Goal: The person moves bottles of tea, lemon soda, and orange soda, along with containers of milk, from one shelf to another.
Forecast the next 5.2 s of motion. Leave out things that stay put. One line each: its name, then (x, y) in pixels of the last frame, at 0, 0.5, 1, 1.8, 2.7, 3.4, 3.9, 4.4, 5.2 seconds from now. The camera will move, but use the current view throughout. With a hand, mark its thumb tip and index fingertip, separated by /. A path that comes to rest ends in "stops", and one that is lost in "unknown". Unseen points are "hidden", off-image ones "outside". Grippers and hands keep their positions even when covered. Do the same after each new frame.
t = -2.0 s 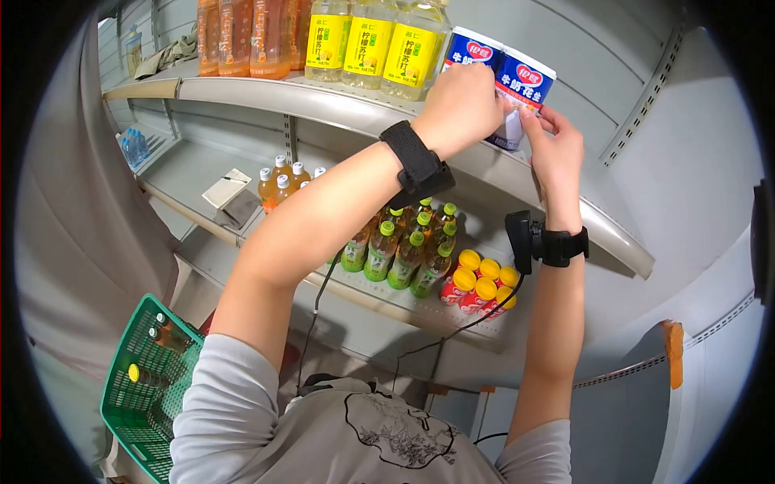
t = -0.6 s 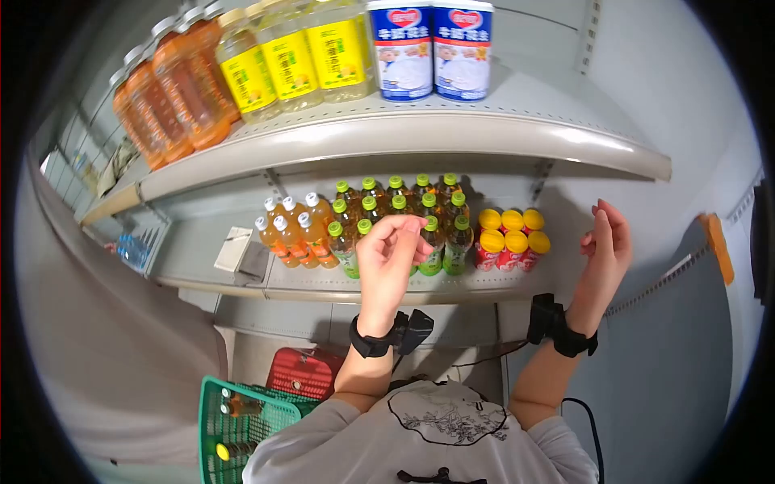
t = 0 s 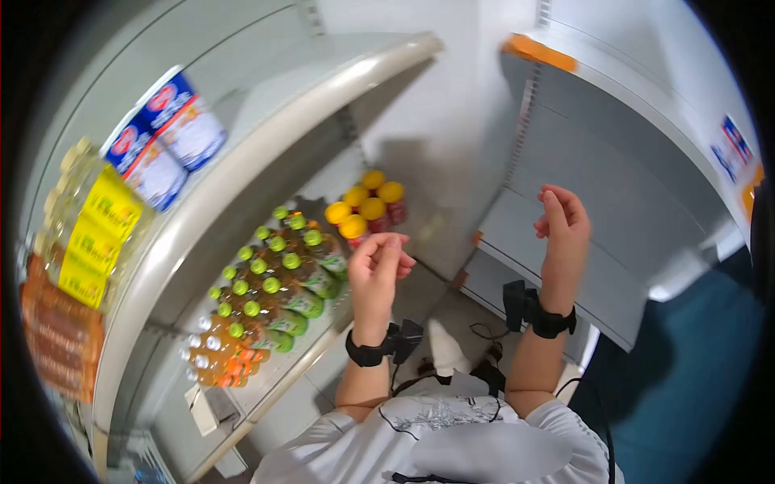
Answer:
blue and white peanut milk can: (724, 161) (724, 161) (724, 161) (724, 161) (730, 145) (741, 240) (666, 250) (571, 158) (239, 56)
left hand: (396, 239)/(404, 240) (616, 260)/(615, 263) (697, 295)/(694, 299) (735, 128)/(729, 123) (735, 153)/(725, 140) (734, 260)/(739, 222) (672, 277)/(662, 239) (589, 212)/(542, 160) (245, 45)/(224, 64)
right hand: (551, 195)/(545, 191) (699, 270)/(693, 262) (730, 320)/(726, 316) unknown

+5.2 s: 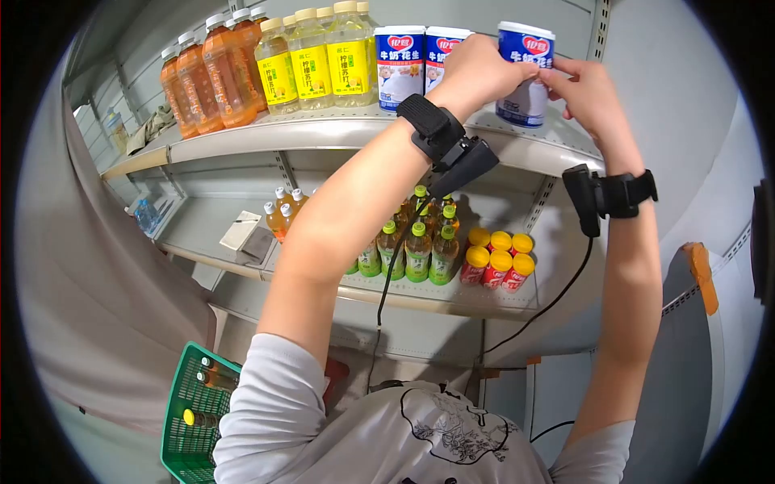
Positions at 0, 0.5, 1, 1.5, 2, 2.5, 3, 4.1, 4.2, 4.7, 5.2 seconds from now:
blue and white peanut milk can: (523, 75) (511, 84) (508, 74) (492, 57) (491, 71) stops
left hand: (534, 74)/(510, 70) (526, 88)/(488, 84) (503, 76)/(485, 68) (502, 80)/(489, 77) (532, 98)/(508, 94) (522, 254)/(529, 250) (602, 403)/(605, 402) unknown
right hand: (545, 69)/(545, 66) (527, 83)/(531, 90) (507, 77)/(521, 88) (499, 71)/(511, 81) (563, 65)/(557, 75) (623, 298)/(614, 293) (639, 462)/(636, 452) unknown

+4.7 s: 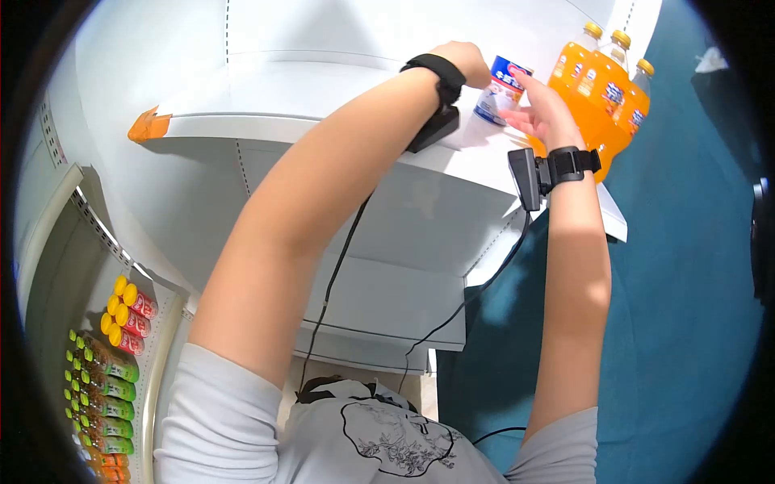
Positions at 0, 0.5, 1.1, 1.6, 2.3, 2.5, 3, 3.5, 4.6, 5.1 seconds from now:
blue and white peanut milk can: (503, 92) (505, 92) (489, 97) (473, 106) hidden hidden hidden hidden hidden hidden
left hand: (484, 84)/(463, 74) (501, 85)/(495, 89) (495, 94)/(471, 87) (465, 128)/(435, 92) unknown
right hand: (516, 70)/(509, 86) (511, 69)/(511, 92) (508, 86)/(512, 96) (499, 118)/(489, 104) unknown

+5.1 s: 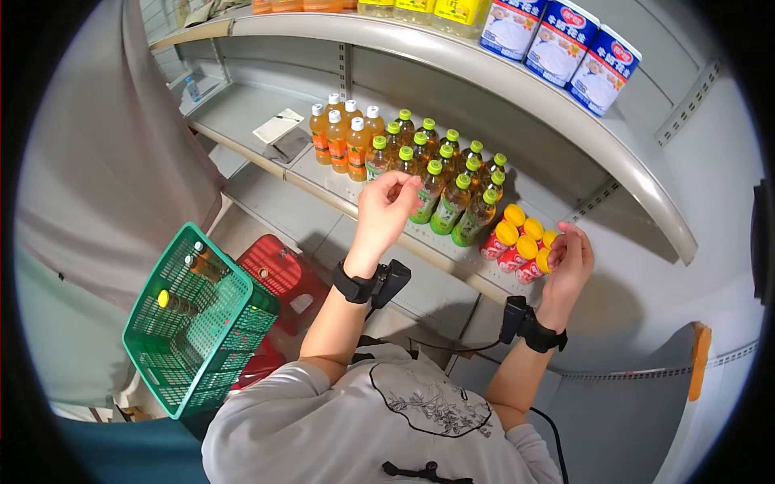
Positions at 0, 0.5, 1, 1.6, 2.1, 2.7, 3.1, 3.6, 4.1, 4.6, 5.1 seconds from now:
orange Fanta bottle: hidden hidden hidden hidden hidden hidden hidden hidden hidden (753, 223) (688, 103)
left hand: (416, 181)/(418, 189) (517, 216)/(515, 222) (572, 434)/(561, 441) outside unknown
right hand: (572, 228)/(561, 226) (612, 312)/(601, 306) outside unknown

